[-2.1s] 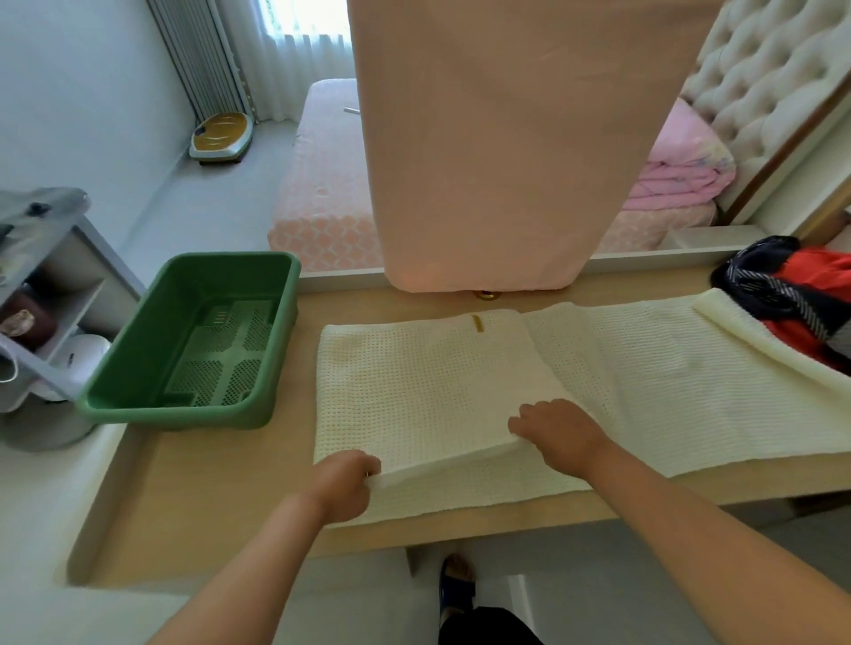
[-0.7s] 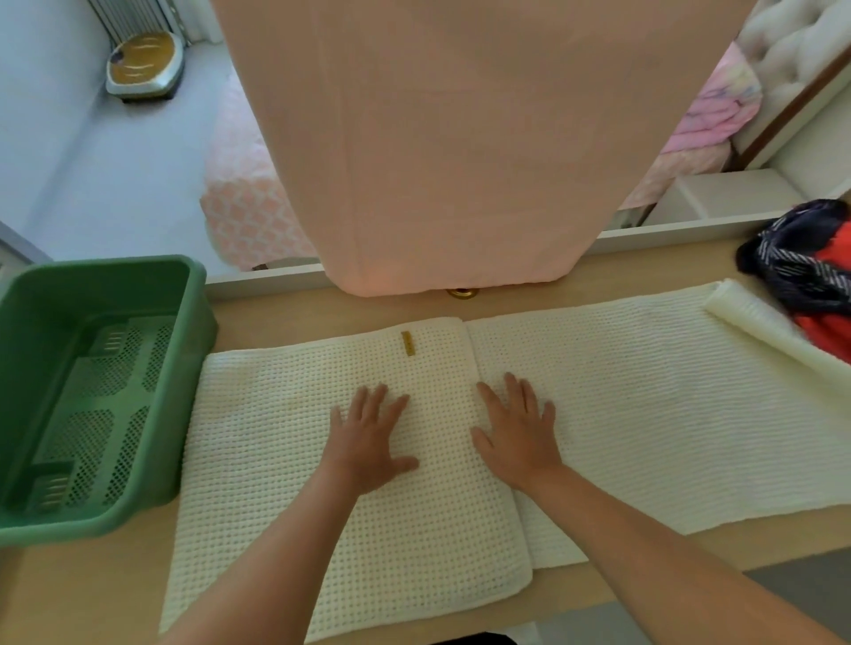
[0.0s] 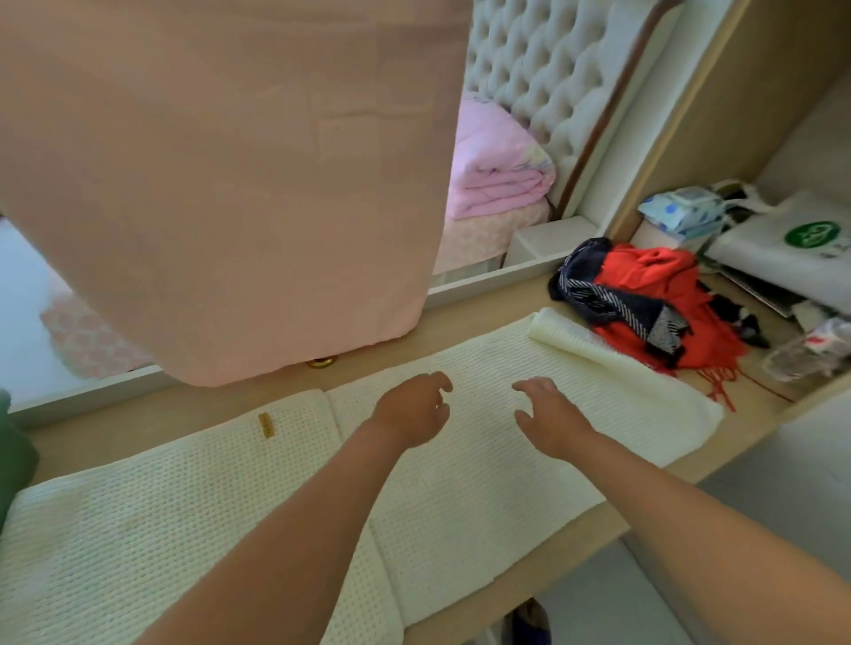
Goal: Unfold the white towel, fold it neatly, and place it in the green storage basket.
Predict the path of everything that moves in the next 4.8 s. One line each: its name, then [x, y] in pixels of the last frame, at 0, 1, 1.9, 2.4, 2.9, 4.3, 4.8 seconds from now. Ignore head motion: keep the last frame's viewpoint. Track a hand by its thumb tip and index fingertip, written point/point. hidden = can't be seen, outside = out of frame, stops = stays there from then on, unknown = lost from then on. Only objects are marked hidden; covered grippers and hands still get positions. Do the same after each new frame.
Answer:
white waffle-knit towel: [386, 499] [484, 406] [474, 430] [347, 493] [362, 488] [319, 527] [333, 521]
left hand: [447, 402]/[451, 387] [599, 374]/[602, 379] [536, 355]/[541, 351] [399, 438]/[407, 433] [430, 398]/[434, 377] [405, 493]/[411, 486] [401, 547]/[367, 536]
right hand: [516, 413]/[515, 387] [645, 390]/[639, 377] [589, 393]/[580, 380] [469, 476]/[453, 460] [494, 377]/[476, 369] [471, 543]/[449, 479] [505, 544]/[480, 498]

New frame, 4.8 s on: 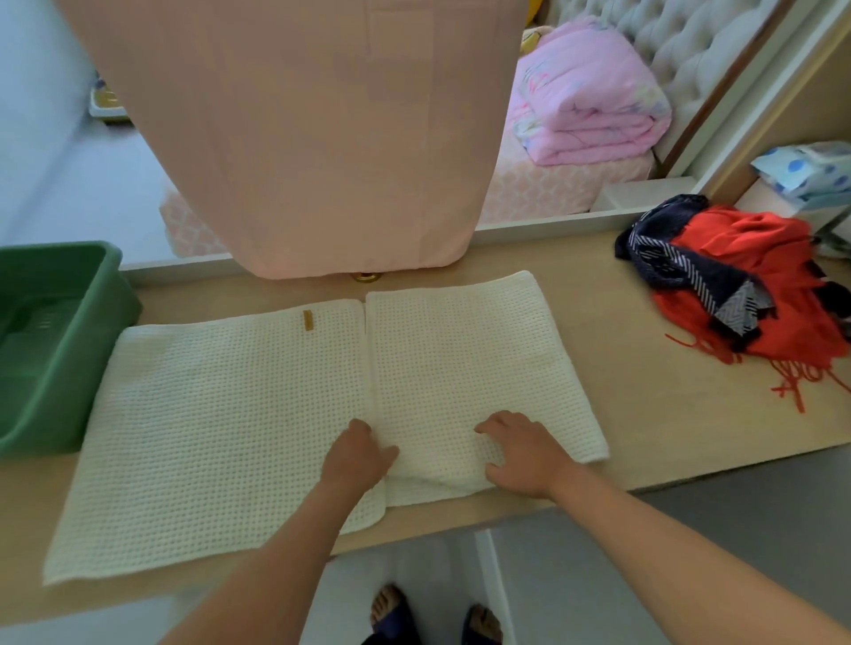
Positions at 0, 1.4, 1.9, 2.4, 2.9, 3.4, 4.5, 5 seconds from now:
white waffle-knit towel: [339, 406] [371, 410] [329, 418] [319, 421] [404, 410] [467, 394] [505, 404] [507, 377]
left hand: [393, 442]/[368, 429] [326, 451]/[314, 414] [73, 535]/[64, 504] [184, 431]/[186, 411] [455, 371]/[446, 350] [481, 383]/[485, 358] [467, 343]/[468, 337] [464, 345]/[451, 305]
right hand: [487, 465]/[476, 422] [396, 455]/[386, 425] [231, 503]/[226, 461] [233, 427]/[239, 417] [437, 345]/[422, 364] [552, 380]/[528, 362] [538, 320]/[535, 296] [584, 288]/[584, 287]

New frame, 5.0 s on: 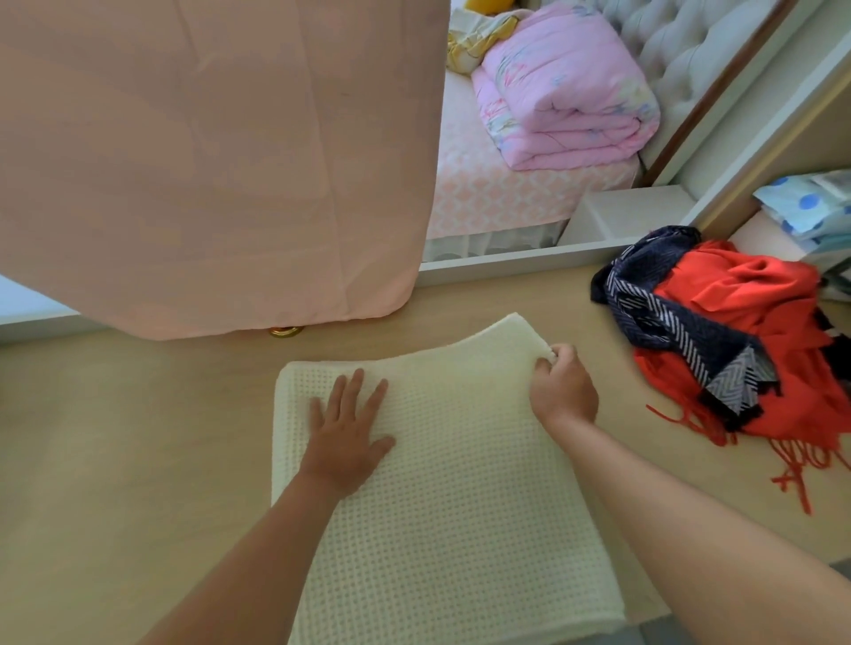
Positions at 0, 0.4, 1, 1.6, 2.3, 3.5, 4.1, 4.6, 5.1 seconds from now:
white waffle-knit towel: [445, 485] [432, 496] [432, 496] [432, 496] [400, 552] [388, 461] [390, 444] [358, 451] [332, 524]
left hand: [394, 434]/[380, 379] [380, 415]/[368, 366] [375, 498]/[374, 454] outside/[376, 577] outside [342, 436]/[333, 416] [369, 432]/[392, 401] [358, 452]/[336, 398] [316, 550]/[302, 493]
right hand: [548, 359]/[549, 354] [486, 398]/[482, 361] [485, 474]/[480, 428] [478, 588]/[464, 520] outside/[478, 614] [471, 366]/[451, 354] [416, 374]/[431, 344] [434, 383]/[455, 355] [356, 549]/[348, 493]

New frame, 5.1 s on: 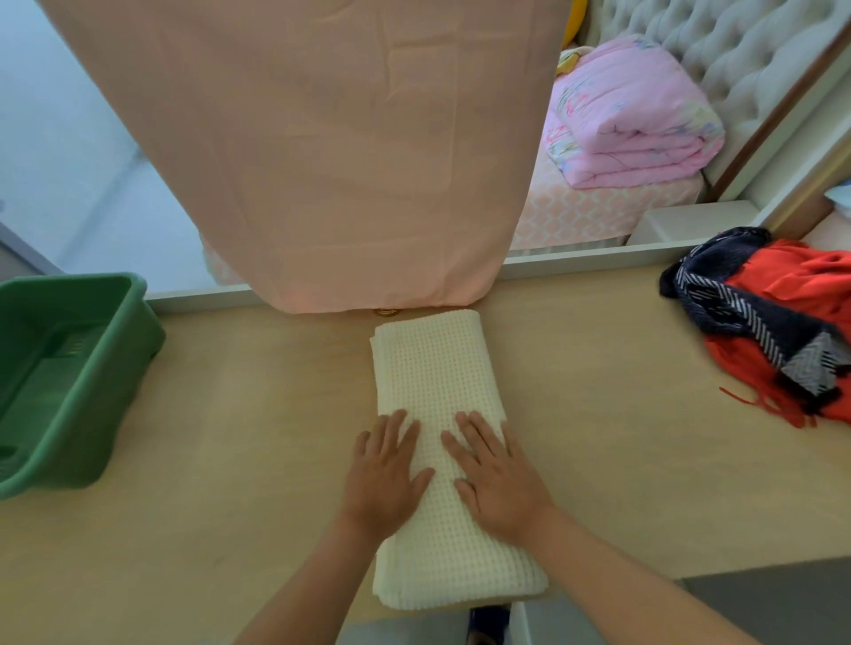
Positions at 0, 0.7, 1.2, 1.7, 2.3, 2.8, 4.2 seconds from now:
white waffle-knit towel: [441, 452] [431, 487] [423, 509] [427, 472] [422, 416] [411, 401] [324, 426]
left hand: [431, 468]/[415, 428] outside/[420, 542] [389, 620]/[405, 586] [385, 428]/[386, 407] [418, 380]/[399, 372] [382, 339]/[367, 349] [319, 411]/[311, 363]
right hand: [459, 477]/[451, 433] [491, 598]/[475, 539] outside/[467, 577] [480, 419]/[481, 398] [446, 334]/[440, 326] [418, 311]/[420, 306] [330, 403]/[343, 366]

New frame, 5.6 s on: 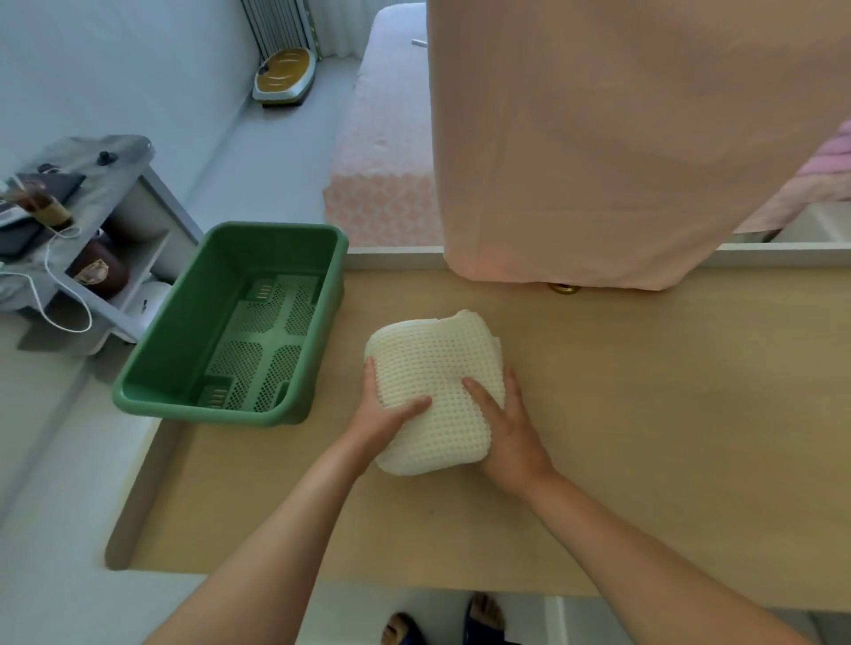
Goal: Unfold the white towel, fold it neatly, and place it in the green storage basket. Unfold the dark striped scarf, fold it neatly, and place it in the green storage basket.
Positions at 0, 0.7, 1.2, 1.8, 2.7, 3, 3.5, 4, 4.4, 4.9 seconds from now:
white waffle-knit towel: [433, 390] [288, 241] [259, 304] [272, 310] [271, 289] [266, 295] [266, 295] [266, 295] hidden hidden
left hand: [432, 399]/[369, 353] [233, 237]/[194, 188] [212, 300]/[201, 265] [224, 295]/[232, 264] [171, 307]/[167, 273] [221, 311]/[223, 278] [284, 272]/[285, 241] [751, 368]/[741, 340] outside outside
right hand: [464, 441]/[465, 378] [313, 295]/[296, 226] [272, 344]/[247, 272] [245, 310]/[281, 268] [225, 345]/[211, 276] [245, 310]/[274, 272] [307, 277]/[325, 251] [825, 405]/[812, 386] outside outside

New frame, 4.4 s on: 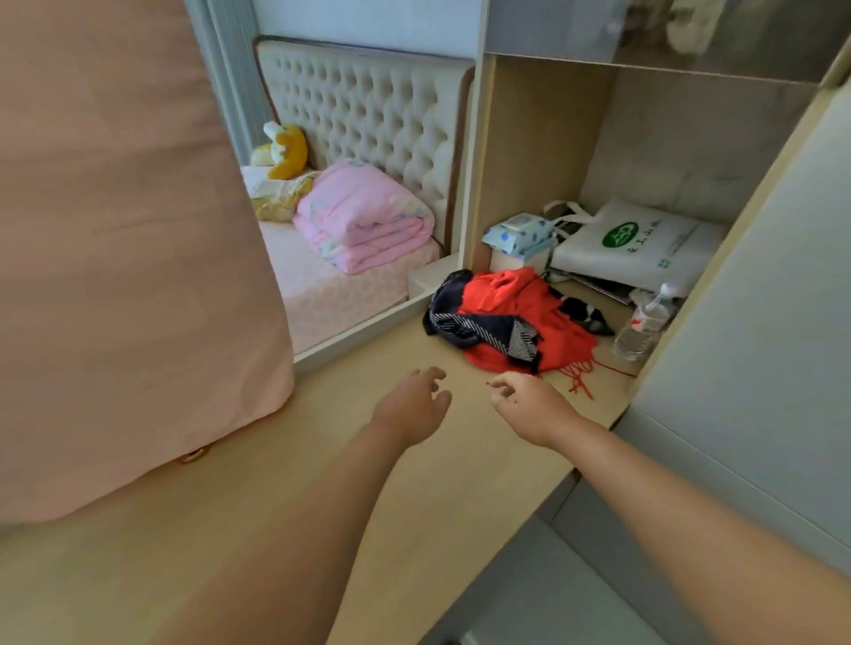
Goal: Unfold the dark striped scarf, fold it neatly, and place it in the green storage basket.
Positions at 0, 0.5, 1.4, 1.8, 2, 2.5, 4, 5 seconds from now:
dark striped scarf: [479, 326] [466, 341] [443, 347] [414, 384] [390, 411] [364, 439] [346, 485] [352, 495]
left hand: [447, 390]/[444, 373] [482, 326]/[483, 302] [453, 330]/[466, 321] [379, 393]/[400, 391] [319, 434]/[341, 436] [272, 480]/[291, 468] [260, 442]/[266, 427] [309, 410]/[317, 395]
right hand: [494, 392]/[490, 383] [516, 333]/[514, 311] [491, 325]/[499, 334] [452, 384]/[418, 363] [394, 404]/[383, 409] [337, 456]/[324, 442] [261, 418]/[258, 425] [379, 394]/[377, 386]

